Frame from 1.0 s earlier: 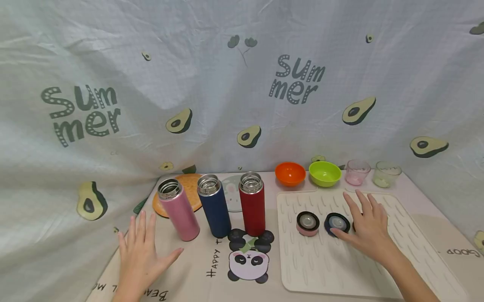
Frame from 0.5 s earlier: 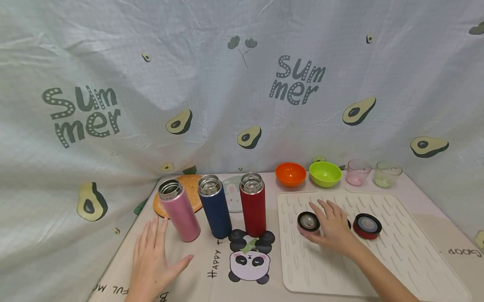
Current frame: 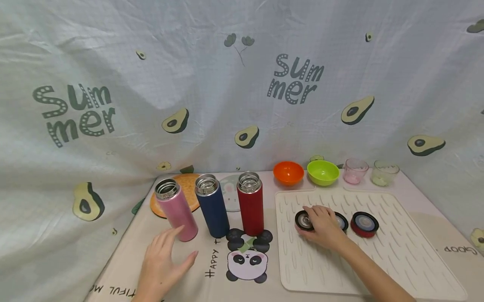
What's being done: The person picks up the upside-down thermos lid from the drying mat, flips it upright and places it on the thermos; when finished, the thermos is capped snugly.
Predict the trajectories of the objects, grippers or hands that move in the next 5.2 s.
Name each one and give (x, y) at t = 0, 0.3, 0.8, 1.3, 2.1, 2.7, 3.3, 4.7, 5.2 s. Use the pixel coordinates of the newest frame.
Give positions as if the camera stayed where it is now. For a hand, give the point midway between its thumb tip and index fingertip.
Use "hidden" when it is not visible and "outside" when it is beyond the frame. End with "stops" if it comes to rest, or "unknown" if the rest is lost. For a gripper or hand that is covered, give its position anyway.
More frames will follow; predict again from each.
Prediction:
pink thermos lid with steel top: (306, 221) (301, 223) (280, 244) (271, 249) (261, 231) (268, 236) (264, 227) (165, 190) (162, 185)
left hand: (188, 239) (211, 243) (255, 243) (270, 245) (258, 229) (266, 240) (216, 221) (156, 195) (155, 191)
right hand: (298, 219) (293, 221) (271, 243) (263, 249) (267, 237) (263, 235) (259, 227) (159, 189) (156, 184)

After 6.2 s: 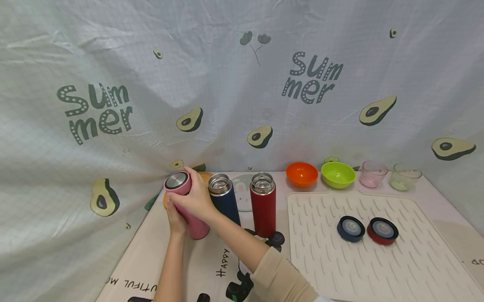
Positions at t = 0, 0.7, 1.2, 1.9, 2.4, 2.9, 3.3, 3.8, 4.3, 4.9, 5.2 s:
left hand: (169, 191) (171, 193) (176, 194) (177, 198) (172, 198) stops

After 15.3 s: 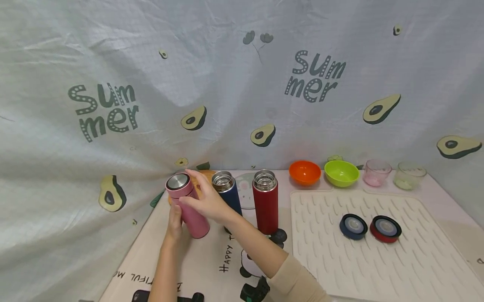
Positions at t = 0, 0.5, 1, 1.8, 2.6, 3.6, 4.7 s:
navy blue thermos lid: (353, 226) (353, 226) (353, 226) (351, 225) (332, 226) (281, 252) (282, 252)
left hand: (177, 196) (173, 205) (189, 238) (246, 246) (274, 247) (279, 244) (280, 255)
right hand: (181, 184) (214, 211) (286, 217) (344, 217) (325, 222) (271, 250) (275, 248)

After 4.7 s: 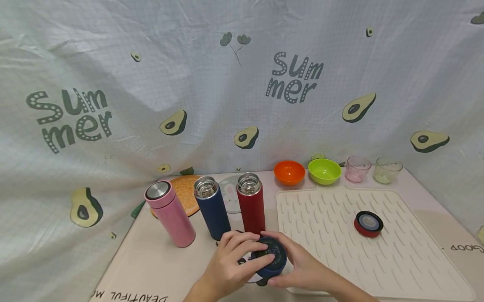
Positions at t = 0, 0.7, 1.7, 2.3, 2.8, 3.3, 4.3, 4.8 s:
navy blue thermos lid: (268, 257) (269, 248) (215, 195) (206, 185) stops
left hand: (267, 260) (250, 239) (195, 195) (195, 192) (196, 192) (197, 193) stops
right hand: (262, 252) (260, 244) (209, 192) (199, 182) (198, 179) (197, 177) (198, 182) (201, 176)

